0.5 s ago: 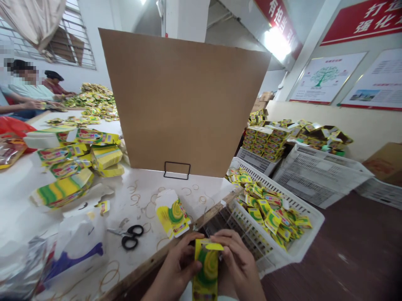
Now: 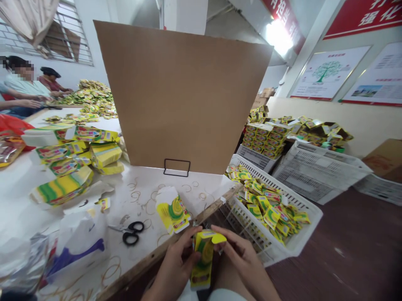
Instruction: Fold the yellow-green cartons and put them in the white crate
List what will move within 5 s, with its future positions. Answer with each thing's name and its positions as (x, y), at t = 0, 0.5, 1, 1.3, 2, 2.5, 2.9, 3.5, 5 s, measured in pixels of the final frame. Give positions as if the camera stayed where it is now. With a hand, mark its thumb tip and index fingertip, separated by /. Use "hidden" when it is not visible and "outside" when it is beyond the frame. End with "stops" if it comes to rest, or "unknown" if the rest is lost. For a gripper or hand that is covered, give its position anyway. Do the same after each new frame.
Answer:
yellow-green carton: (203, 258) (203, 261) (225, 221) hidden hidden hidden hidden hidden hidden
yellow-green carton: (173, 212) (173, 212) (173, 212) (173, 211) (187, 228) (191, 241) (192, 249) (196, 248) (199, 262)
left hand: (202, 255)/(203, 230) (205, 256)/(203, 229) (195, 240)/(192, 216) (178, 236)/(179, 220) (182, 234)/(186, 229) (188, 244)/(195, 245) (193, 242)/(200, 233) (191, 241)/(195, 236) (197, 254)/(201, 232)
right hand: (221, 241)/(212, 229) (207, 244)/(205, 230) (237, 219)/(241, 213) (203, 214)/(205, 209) (195, 238)/(195, 212) (196, 243)/(196, 234) (201, 241)/(206, 223) (200, 242)/(199, 244) (203, 246)/(201, 234)

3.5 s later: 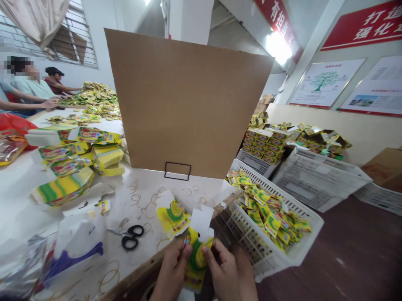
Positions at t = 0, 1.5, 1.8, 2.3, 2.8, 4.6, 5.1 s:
yellow-green carton: (198, 253) (201, 268) (200, 268) (201, 270) hidden hidden hidden
yellow-green carton: (173, 215) (173, 215) (173, 215) (173, 215) (174, 214) (199, 264) (198, 266)
left hand: (193, 246)/(196, 241) (199, 261)/(202, 237) (198, 259)/(199, 234) (196, 244)/(200, 237) (178, 239)/(182, 228) (198, 258)/(206, 272) unknown
right hand: (202, 248)/(200, 250) (204, 252)/(203, 239) (202, 250)/(202, 235) (212, 243)/(209, 236) (193, 220)/(192, 215) (205, 256)/(205, 261) (204, 254)/(205, 262)

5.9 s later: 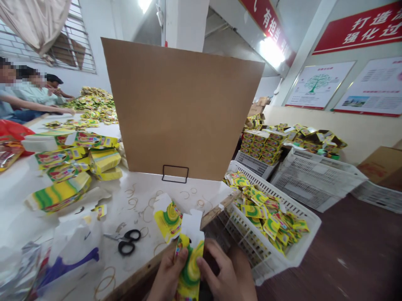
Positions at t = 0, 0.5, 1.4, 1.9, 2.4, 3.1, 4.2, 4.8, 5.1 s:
yellow-green carton: (190, 262) (196, 260) (201, 272) (201, 275) (204, 273) hidden hidden hidden hidden
yellow-green carton: (168, 218) (168, 218) (168, 218) (168, 218) (168, 218) (168, 218) (193, 251) (193, 268) (195, 268)
left hand: (189, 248)/(197, 257) (191, 254)/(184, 229) (198, 281)/(194, 231) (200, 271)/(202, 244) (202, 267)/(200, 241) (180, 252)/(183, 232) (187, 255)/(193, 251) (192, 263)/(205, 272) (193, 267)/(206, 269)
right hand: (201, 257)/(198, 244) (205, 252)/(204, 235) (212, 252)/(209, 233) (205, 258)/(202, 245) (209, 249)/(205, 239) (191, 226)/(190, 221) (202, 256)/(195, 233) (198, 256)/(198, 257) (200, 254)/(201, 260)

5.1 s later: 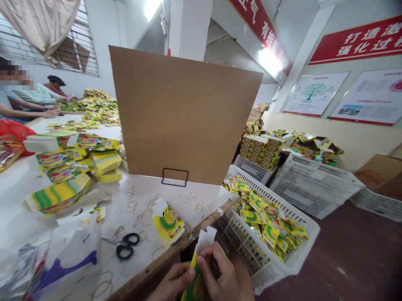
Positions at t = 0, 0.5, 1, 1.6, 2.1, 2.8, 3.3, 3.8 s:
yellow-green carton: (195, 272) (191, 270) (197, 266) (201, 277) (202, 277) (196, 271) (202, 280) (251, 209)
left hand: (193, 271)/(205, 273) (191, 257)/(196, 259) (193, 266)/(191, 236) (195, 282)/(198, 261) (197, 278)/(199, 246) (195, 268)/(196, 246) (199, 272)/(199, 246) (182, 245)/(183, 229)
right hand: (200, 258)/(201, 265) (198, 259)/(194, 264) (205, 260)/(203, 244) (206, 261)/(205, 270) (215, 257)/(211, 237) (203, 264)/(200, 247) (209, 256)/(201, 249) (255, 230)/(257, 219)

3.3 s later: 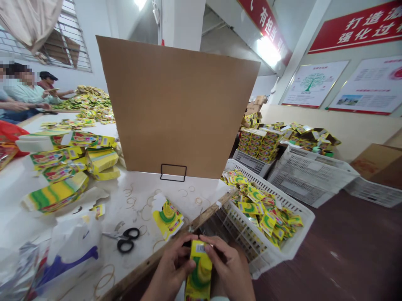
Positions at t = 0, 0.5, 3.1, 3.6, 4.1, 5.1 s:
yellow-green carton: (200, 269) (248, 201) hidden hidden hidden hidden
yellow-green carton: (168, 217) (168, 215) (198, 258) (195, 255) (197, 250) (201, 260)
left hand: (197, 262)/(197, 238) (180, 238)/(182, 222) unknown
right hand: (207, 247)/(199, 241) (252, 221)/(254, 211) (203, 250)/(199, 260) (205, 252)/(201, 241) (200, 249)/(197, 250) (210, 248)/(207, 226)

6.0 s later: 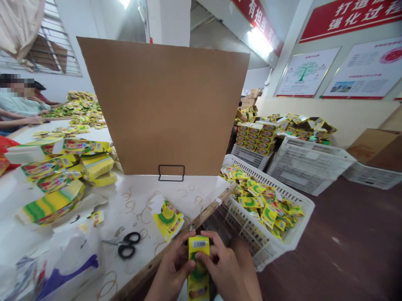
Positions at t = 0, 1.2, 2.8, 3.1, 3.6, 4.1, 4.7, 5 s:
yellow-green carton: (199, 267) (261, 180) hidden hidden hidden hidden hidden hidden
yellow-green carton: (168, 218) (166, 217) (188, 247) (193, 252) (195, 260) (187, 257) (196, 250) (199, 261)
left hand: (196, 262)/(198, 234) (179, 238)/(180, 225) (184, 249)/(186, 255) (187, 254)/(190, 257) unknown
right hand: (199, 251)/(199, 235) (228, 213)/(230, 210) (198, 257)/(190, 230) (200, 261)/(194, 242) (197, 254)/(198, 261) (196, 258)/(197, 239) (204, 246)/(202, 238) (208, 252)/(203, 245)

